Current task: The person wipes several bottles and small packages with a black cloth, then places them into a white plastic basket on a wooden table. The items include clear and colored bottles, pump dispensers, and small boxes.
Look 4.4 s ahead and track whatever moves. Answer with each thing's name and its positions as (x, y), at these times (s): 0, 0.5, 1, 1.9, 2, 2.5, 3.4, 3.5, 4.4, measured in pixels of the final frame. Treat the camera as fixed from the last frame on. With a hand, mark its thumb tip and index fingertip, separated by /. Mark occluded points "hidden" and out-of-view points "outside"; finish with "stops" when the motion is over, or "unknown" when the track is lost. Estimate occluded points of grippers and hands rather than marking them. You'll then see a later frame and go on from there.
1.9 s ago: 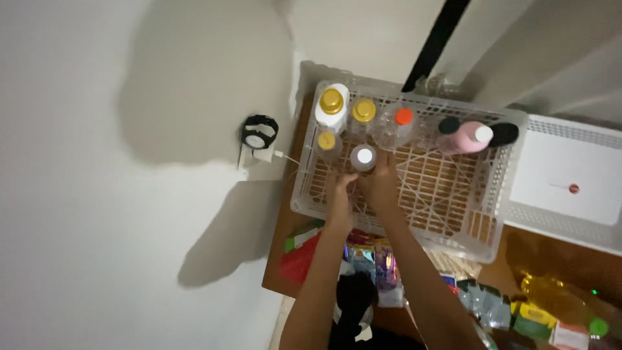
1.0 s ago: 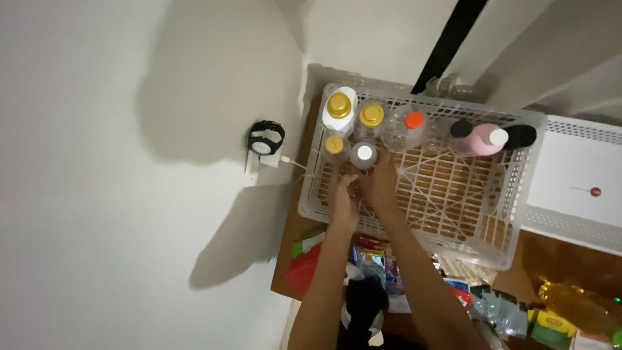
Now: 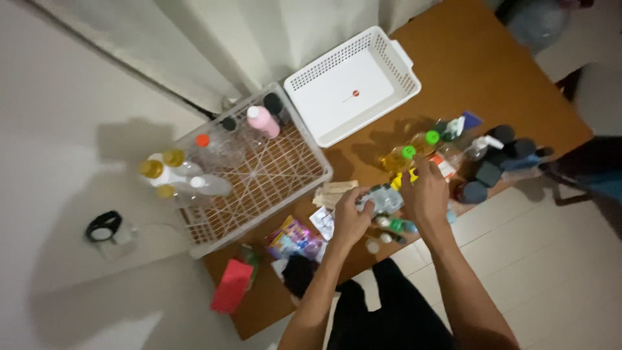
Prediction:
yellow-liquid bottle with green cap: (397, 158) (401, 159) (361, 196) outside (257, 343) (293, 337) (234, 316) (241, 334) (294, 335)
black cloth: (298, 274) (298, 274) (298, 274) (295, 289) (287, 309) (255, 305) (241, 347) (268, 307) (263, 292)
left hand: (371, 201)/(367, 189) (402, 179)/(385, 155) (375, 199)/(347, 176) outside/(233, 338) (245, 341)/(243, 324) (266, 332)/(279, 305) (215, 342)/(222, 306) outside/(216, 327) (264, 334)/(275, 295)
right hand: (405, 171)/(415, 155) (401, 159)/(414, 148) (362, 208)/(368, 186) (303, 289)/(298, 281) (291, 307)/(291, 298) (255, 300)/(251, 296) outside/(233, 321) (277, 307)/(265, 309) (254, 297)/(254, 288)

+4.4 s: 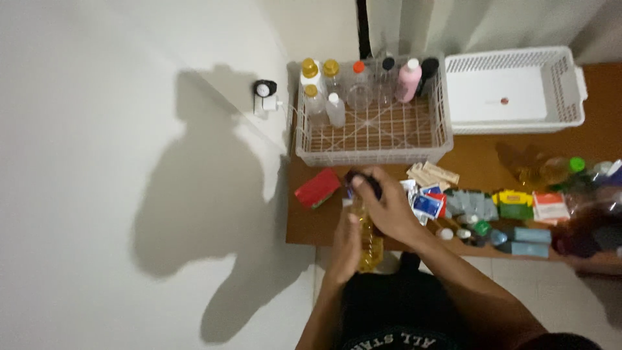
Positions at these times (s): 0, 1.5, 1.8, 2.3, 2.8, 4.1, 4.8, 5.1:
yellow-liquid bottle with green cap: (366, 236) (334, 222) (334, 213) (365, 242) (323, 219) (325, 216) (310, 226) (316, 225)
black cloth: (364, 185) (361, 254) (352, 206) (354, 185) (330, 220) (333, 214) (344, 233) (363, 208)
left hand: (350, 216)/(361, 201) (357, 230)/(315, 211) (326, 214)/(314, 197) (353, 222)/(356, 206) (303, 218)/(330, 203) (316, 216)/(316, 206) (297, 233)/(294, 221) (320, 229)/(299, 218)
right hand: (358, 183)/(355, 181) (356, 224)/(339, 226) (364, 223)/(357, 204) (355, 177)/(349, 180) (347, 244)/(337, 221) (343, 226)/(341, 203) (354, 246)/(349, 232) (366, 223)/(368, 205)

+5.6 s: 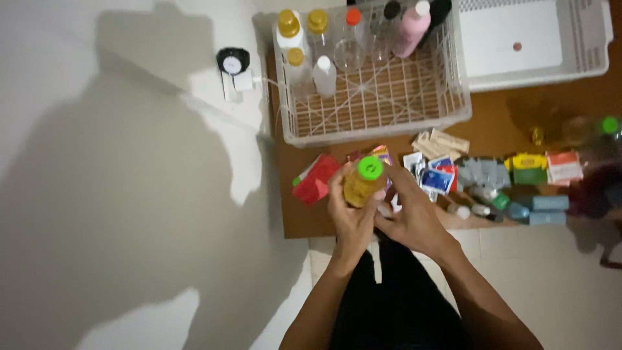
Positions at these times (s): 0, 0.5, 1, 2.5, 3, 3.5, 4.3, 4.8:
yellow-liquid bottle with green cap: (362, 184) (374, 84) (364, 83) (343, 74) stops
yellow-liquid bottle with green cap: (587, 129) (587, 129) (587, 129) (551, 138) (558, 135) (430, 170) (316, 251) (359, 257)
black cloth: (373, 205) (385, 199) (385, 199) (385, 199) (385, 199) (385, 199) (352, 213) (350, 209)
left hand: (380, 190)/(352, 167) (361, 91)/(364, 95) (346, 90)/(353, 87) (542, 154)/(540, 120) (569, 140)/(580, 106) (455, 187)/(451, 161) (307, 252)/(298, 235) (350, 246)/(349, 222)
right hand: (374, 206)/(381, 163) (364, 89)/(381, 64) (353, 85)/(371, 68) (596, 135)/outside (605, 123)/(620, 105) (473, 179)/(486, 138) (356, 224)/(357, 213) (350, 198)/(339, 200)

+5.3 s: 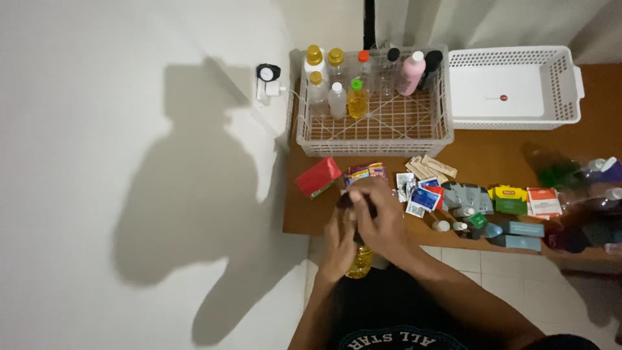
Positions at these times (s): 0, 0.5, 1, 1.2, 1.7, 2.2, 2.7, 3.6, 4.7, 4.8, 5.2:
yellow-liquid bottle with green cap: (358, 246) (361, 235) (340, 221) (327, 215) (371, 242) (363, 247) (321, 216) (357, 241) (304, 215) (309, 222) (333, 204)
black cloth: (358, 209) (344, 195) (360, 240) (365, 221) (354, 198) (356, 205) (351, 224) (344, 187) (352, 230) (365, 222) (368, 207)
left hand: (351, 210)/(351, 195) (341, 206)/(349, 197) (343, 224)/(318, 206) (321, 222)/(306, 205) (343, 212)/(360, 204) (348, 216)/(367, 216) (310, 217)/(313, 199) (347, 216)/(359, 204) (293, 214)/(286, 201) (302, 217)/(291, 206) (346, 209)/(322, 190)
right hand: (351, 196)/(348, 189) (364, 188)/(350, 204) (370, 208)/(346, 207) (382, 212)/(369, 211) (346, 192)/(345, 186) (353, 196)/(348, 180) (354, 232)/(354, 206) (361, 182)/(356, 186) (368, 236)/(351, 218) (372, 224)/(362, 206) (370, 216)/(372, 198)

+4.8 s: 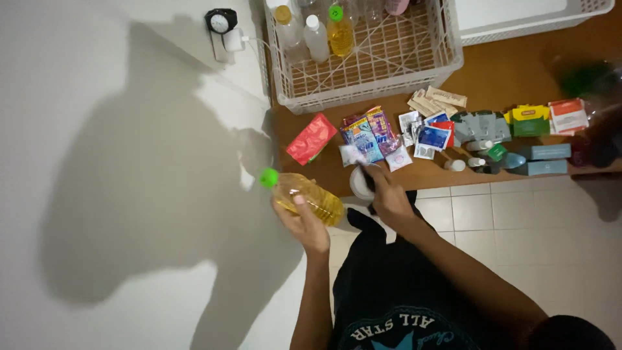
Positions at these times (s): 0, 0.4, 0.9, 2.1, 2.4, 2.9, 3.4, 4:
yellow-liquid bottle with green cap: (306, 198) (329, 175) (384, 44) (375, 32) (372, 24) stops
black cloth: (368, 182) (370, 165) (384, 165) stops
left hand: (297, 196)/(283, 183) (345, 179)/(314, 161) (409, 47)/(372, 30) (356, 50)/(361, 50) (379, 52)/(378, 45) (486, 97)/(489, 90) (620, 84)/(616, 42) outside
right hand: (376, 185)/(364, 167) (373, 177)/(373, 156) (387, 59)/(397, 29) (372, 46)/(391, 15) (412, 48)/(429, 17) (545, 92)/(560, 82) outside outside

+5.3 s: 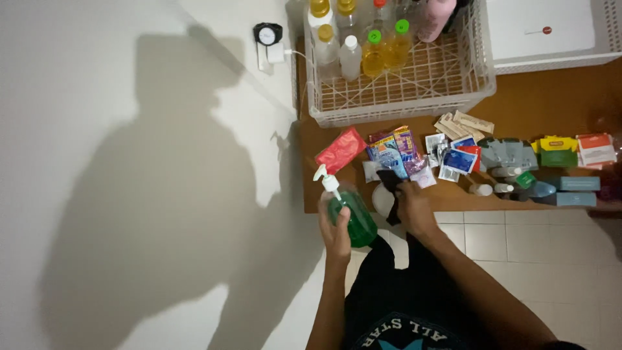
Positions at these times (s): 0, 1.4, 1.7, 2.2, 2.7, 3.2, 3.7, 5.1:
black cloth: (392, 189) (424, 169) (387, 162) (400, 168) (405, 147) (390, 157) (396, 212) (399, 165)
green pump dispenser bottle: (352, 216) (371, 174) (416, 212) (375, 190) (388, 203) (384, 195) (360, 186) (375, 182)
left hand: (347, 207)/(335, 188) (396, 177)/(337, 163) (399, 194)/(396, 178) (363, 180)/(381, 165) (366, 181)/(397, 176) (376, 185)/(371, 174) (380, 204)/(330, 180) (377, 175)/(373, 163)
right hand: (397, 194)/(398, 186) (447, 174)/(425, 180) (429, 139)/(405, 168) (397, 204)/(403, 169) (404, 173)/(396, 153) (410, 156)/(402, 184) (400, 191)/(380, 198) (408, 176)/(391, 158)

